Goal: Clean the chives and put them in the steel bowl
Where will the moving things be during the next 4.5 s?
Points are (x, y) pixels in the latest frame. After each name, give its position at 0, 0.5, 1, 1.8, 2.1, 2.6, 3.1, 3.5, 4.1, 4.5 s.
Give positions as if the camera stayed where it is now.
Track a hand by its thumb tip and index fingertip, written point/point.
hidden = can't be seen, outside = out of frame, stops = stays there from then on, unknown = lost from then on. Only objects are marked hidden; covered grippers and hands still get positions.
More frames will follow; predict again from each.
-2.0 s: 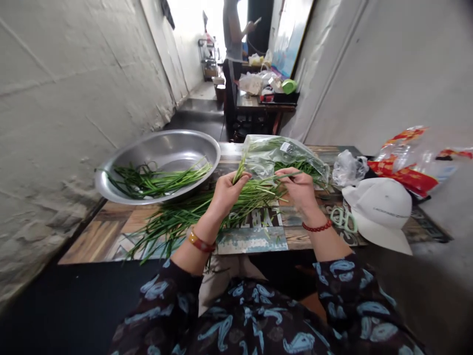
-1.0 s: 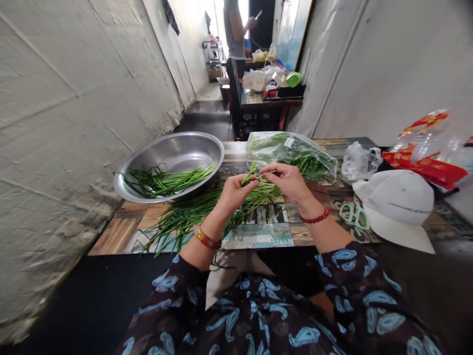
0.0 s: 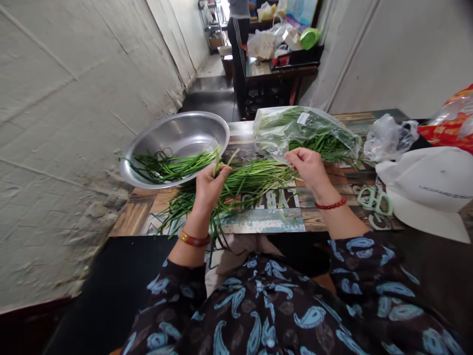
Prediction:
bunch of green chives: (214, 202) (166, 173) (231, 199) (245, 174) stops
left hand: (231, 169)/(230, 175) (160, 146)/(171, 156) (246, 168)/(247, 175) (272, 151)/(269, 158) (268, 153)/(265, 161) (264, 157)/(262, 165) (265, 159)/(263, 165) (268, 160)/(267, 167) stops
right hand: (284, 154)/(284, 161) (271, 169)/(267, 171) (283, 174)/(281, 176) (275, 140)/(276, 144) (301, 130)/(300, 141) (268, 154)/(269, 158) (273, 148)/(272, 152) (272, 151)/(270, 154) (267, 154)/(268, 160) (291, 139)/(287, 147)

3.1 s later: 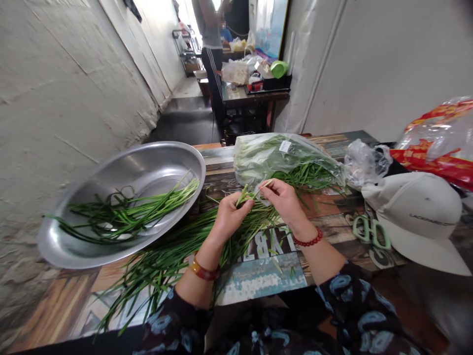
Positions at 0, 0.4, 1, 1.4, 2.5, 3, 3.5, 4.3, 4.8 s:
bunch of green chives: (232, 219) (233, 218) (231, 218) (231, 222) (233, 223) (235, 222) (233, 223) (216, 225) (194, 193)
left hand: (253, 201)/(251, 208) (257, 202)/(256, 209) (258, 201)/(256, 209) (256, 201)/(255, 210) (259, 204)/(258, 213) (252, 203)/(253, 211) (242, 202)/(246, 206) (226, 182)/(230, 191) (149, 127)/(162, 148)
right hand: (261, 188)/(260, 191) (260, 192)/(259, 194) (255, 196)/(256, 201) (280, 177)/(277, 184) (258, 195)/(255, 198) (266, 190)/(261, 188) (263, 196)/(258, 197) (282, 177)/(281, 175) (194, 220)/(192, 194)

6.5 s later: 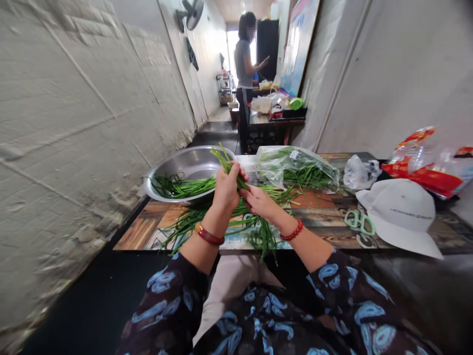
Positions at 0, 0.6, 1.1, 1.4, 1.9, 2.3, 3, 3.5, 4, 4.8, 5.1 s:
bunch of green chives: (244, 189) (231, 196) (227, 194) (227, 195) (235, 189) (240, 183) (244, 180) (250, 181) (248, 181) (257, 175) (256, 177)
left hand: (242, 161)/(239, 168) (215, 170)/(218, 175) (205, 173)/(209, 179) (205, 173)/(208, 179) (214, 168)/(216, 173) (222, 164)/(223, 169) (224, 158)/(229, 165) (226, 161)/(232, 165) (227, 161)/(232, 164) (235, 153)/(240, 158) (228, 156)/(232, 160)
right hand: (237, 191)/(243, 201) (260, 198)/(257, 204) (275, 205)/(269, 205) (262, 218)/(258, 205) (278, 212)/(268, 208) (302, 187)/(299, 178) (294, 190)/(284, 193) (283, 210)/(272, 204) (284, 204)/(275, 205) (298, 177)/(277, 180) (295, 188)/(269, 205)

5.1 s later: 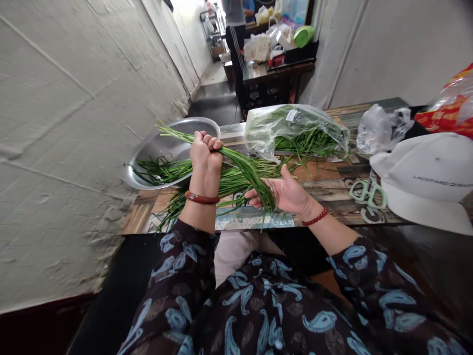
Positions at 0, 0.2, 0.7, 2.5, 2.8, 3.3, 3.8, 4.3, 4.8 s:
bunch of green chives: (231, 156) (228, 157) (226, 157) (150, 150) (176, 167) (178, 170) (168, 169) stops
few green chive stalks: hidden hidden hidden hidden hidden hidden hidden (231, 177) (226, 164)
left hand: (197, 131)/(201, 136) (193, 133)/(197, 137) (191, 133)/(196, 138) (186, 143)/(185, 143) (201, 163)/(198, 157) (197, 170)/(200, 163) (235, 171)/(241, 169) (239, 171)/(241, 172) (242, 154)/(244, 163)
right hand: (282, 163)/(250, 187) (269, 179)/(254, 194) (282, 184)/(278, 190) (274, 179)/(270, 180) (257, 168)/(255, 170) (230, 170)/(235, 171) (283, 154)/(282, 153) (258, 167)/(257, 169) (254, 144)/(255, 148)

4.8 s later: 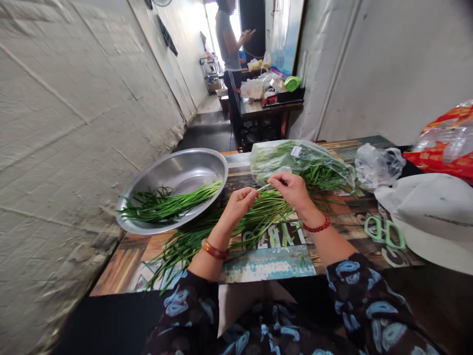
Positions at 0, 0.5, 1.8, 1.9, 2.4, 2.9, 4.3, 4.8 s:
few green chive stalks: (240, 201) (243, 205) (230, 204) (231, 204) (231, 204) (231, 203) (227, 202) (241, 212)
left hand: (259, 191)/(260, 200) (257, 196)/(260, 202) (246, 191)/(247, 197) (243, 188)/(244, 195) (243, 187)/(246, 194) (244, 188)/(247, 195) (240, 187)/(245, 187) (265, 202)/(263, 212)
right hand: (271, 181)/(271, 184) (260, 192)/(260, 192) (285, 175)/(282, 184) (281, 180)/(279, 188) (276, 195)/(273, 197) (280, 193)/(279, 196) (279, 180)/(279, 180) (261, 194)/(262, 198)

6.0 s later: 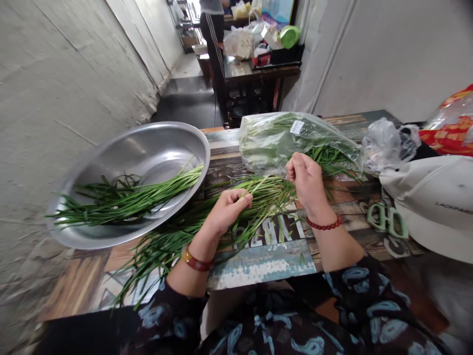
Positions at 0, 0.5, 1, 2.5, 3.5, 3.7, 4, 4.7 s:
few green chive stalks: (229, 210) (228, 209) (228, 209) (216, 202) (230, 203) (233, 202) (233, 203) (217, 187)
left hand: (255, 195)/(248, 210) (253, 194)/(245, 209) (252, 194)/(245, 208) (238, 183)/(240, 182) (252, 192)/(252, 192) (253, 192)/(254, 199) (254, 192)/(255, 200) (216, 159)/(218, 161)
right hand: (289, 157)/(284, 172) (258, 180)/(259, 184) (282, 162)/(278, 173) (265, 177)/(263, 179) (260, 177)/(260, 182) (260, 176)/(262, 184) (268, 167)/(265, 172) (241, 206)/(233, 202)

